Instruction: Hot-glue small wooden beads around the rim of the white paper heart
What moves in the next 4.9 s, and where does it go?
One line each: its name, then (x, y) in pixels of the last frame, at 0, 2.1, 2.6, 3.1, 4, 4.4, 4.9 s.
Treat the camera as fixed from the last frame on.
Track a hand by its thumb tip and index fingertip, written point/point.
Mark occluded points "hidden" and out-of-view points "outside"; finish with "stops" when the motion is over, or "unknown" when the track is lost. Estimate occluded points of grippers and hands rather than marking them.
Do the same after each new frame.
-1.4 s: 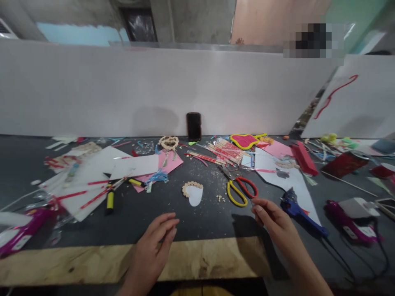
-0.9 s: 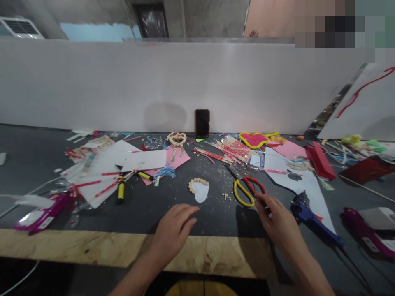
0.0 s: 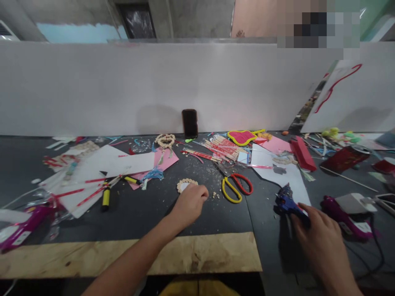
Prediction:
blue hot glue gun: (290, 207) hidden (228, 221) (237, 220) (255, 206) stops
small wooden bead: hidden hidden hidden hidden hidden (212, 191) (199, 214)
left hand: (204, 196)/(207, 199) (192, 210)/(192, 209) (193, 211)/(193, 210) (192, 210)/(191, 210) (189, 216)/(188, 216) (186, 213)/(187, 214) (195, 215)/(195, 215)

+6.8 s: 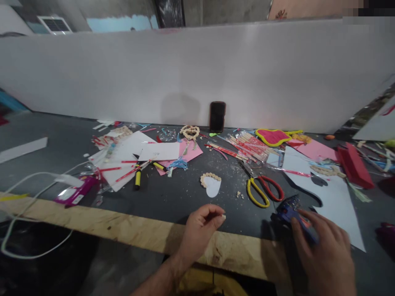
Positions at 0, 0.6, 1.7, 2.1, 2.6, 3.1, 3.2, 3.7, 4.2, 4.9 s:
blue hot glue gun: (295, 219) (328, 222) (265, 239) (266, 239) (281, 229) (286, 214) (293, 224) stops
small wooden bead: hidden hidden hidden hidden hidden hidden hidden (240, 196) (228, 217) hidden
right hand: (291, 222)/(295, 211) (314, 231)/(309, 222) (266, 254)/(259, 250) (266, 255)/(258, 250) (279, 241)/(278, 223) (271, 212)/(269, 203) (255, 203)/(254, 200) (242, 197)/(242, 199) (234, 220)/(231, 219) (235, 222)/(232, 222)

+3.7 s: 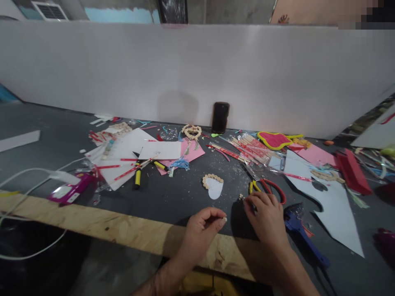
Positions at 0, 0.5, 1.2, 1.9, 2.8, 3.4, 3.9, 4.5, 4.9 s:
blue hot glue gun: (299, 228) (299, 228) (299, 228) (299, 228) (302, 228) (301, 228) (336, 238) (298, 235) (297, 235)
small wooden bead piece: (225, 220) (229, 221) (232, 224) (232, 222) (225, 216) (221, 216) stops
small wooden bead: (244, 199) (234, 221) hidden hidden hidden hidden hidden hidden hidden
left hand: (224, 218)/(225, 218) (228, 221)/(229, 221) (230, 223)/(232, 223) (228, 222)/(231, 222) (223, 218)/(227, 216) (220, 214)/(224, 214) (216, 209)/(222, 207) (239, 194)/(242, 196) (241, 194)/(242, 197)
right hand: (246, 200)/(246, 202) (240, 224)/(236, 223) (241, 226)/(237, 226) (241, 226)/(236, 226) (299, 240)/(299, 227) (298, 234)/(300, 222) (313, 242)/(305, 241) (285, 240)/(270, 236) (285, 240)/(270, 235)

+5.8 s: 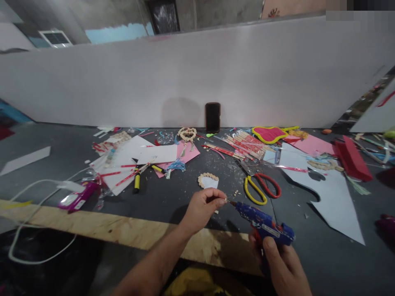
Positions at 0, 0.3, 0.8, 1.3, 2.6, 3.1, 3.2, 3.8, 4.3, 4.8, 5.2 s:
blue hot glue gun: (263, 224) (260, 222) (260, 223) (260, 223) (287, 223) stops
small wooden bead piece: (217, 212) (217, 212) (217, 212) (217, 212) (216, 211) (215, 211) (215, 212) (220, 220) (222, 223) stops
small wooden bead: (226, 200) (224, 200) (224, 201) (224, 201) (203, 210) (211, 211) (212, 213) hidden hidden hidden hidden
left hand: (225, 200)/(225, 199) (223, 199)/(224, 199) (224, 200)/(224, 200) (223, 200)/(224, 200) (199, 210)/(204, 210) (207, 211)/(212, 212) (207, 212)/(213, 214) (213, 217)/(218, 220) (214, 220)/(220, 225) stops
right hand: (263, 235)/(253, 234) (261, 233)/(252, 238) (259, 235)/(252, 237) (259, 236)/(253, 234) (221, 212)/(217, 211) (218, 214)/(215, 214) (219, 216)/(216, 216) (221, 223)/(219, 215) (224, 226)/(219, 221) (226, 226)/(222, 217) (224, 229)/(220, 225)

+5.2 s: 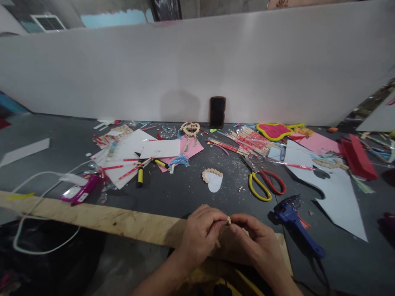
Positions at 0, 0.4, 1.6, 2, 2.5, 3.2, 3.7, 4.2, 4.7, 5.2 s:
small wooden bead piece: (229, 220) (229, 220) (229, 222) (230, 221) (230, 219) (226, 209) (230, 211) (235, 208) stops
left hand: (223, 217)/(228, 221) (222, 218)/(228, 222) (223, 219)/(227, 223) (224, 219)/(229, 222) (223, 216)/(227, 221) (220, 208)/(226, 209) (219, 209)/(226, 209) (212, 199)/(219, 196) (237, 190)/(239, 190) (241, 186)/(242, 189)
right hand: (231, 225)/(227, 221) (233, 224)/(225, 220) (234, 223)/(227, 220) (233, 223)/(226, 218) (234, 219)/(228, 214) (232, 214)/(229, 206) (233, 214)/(230, 209) (236, 211)/(234, 205) (262, 226)/(260, 211) (300, 236)/(305, 222)

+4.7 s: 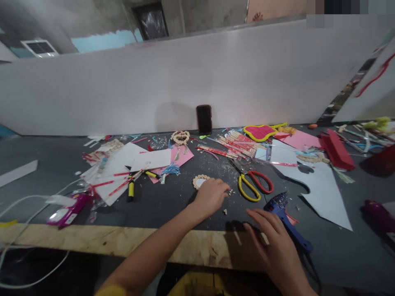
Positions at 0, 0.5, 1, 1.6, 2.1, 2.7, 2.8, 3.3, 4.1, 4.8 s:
blue hot glue gun: (284, 216) (284, 220) (300, 216) (255, 220) (253, 220) (253, 221) (253, 221) (254, 222) (270, 210) (286, 215)
small wooden bead: hidden hidden (225, 191) (215, 204) (214, 204) (216, 205) (216, 205) (215, 206) (213, 209) (212, 212)
left hand: (226, 193)/(229, 192) (230, 188)/(232, 191) (223, 190)/(225, 191) (217, 203)/(214, 201) (215, 205)/(214, 203) (217, 205)/(215, 204) (217, 205)/(216, 204) (216, 204)/(215, 205) (211, 210)/(212, 211) (210, 213)/(211, 214)
right hand: (249, 226)/(246, 211) (287, 232)/(292, 217) (295, 224)/(293, 212) (258, 237)/(249, 234) (253, 236)/(247, 236) (254, 237)/(247, 235) (254, 238)/(247, 236) (254, 239)/(248, 236) (267, 217)/(269, 200) (280, 219)/(295, 202)

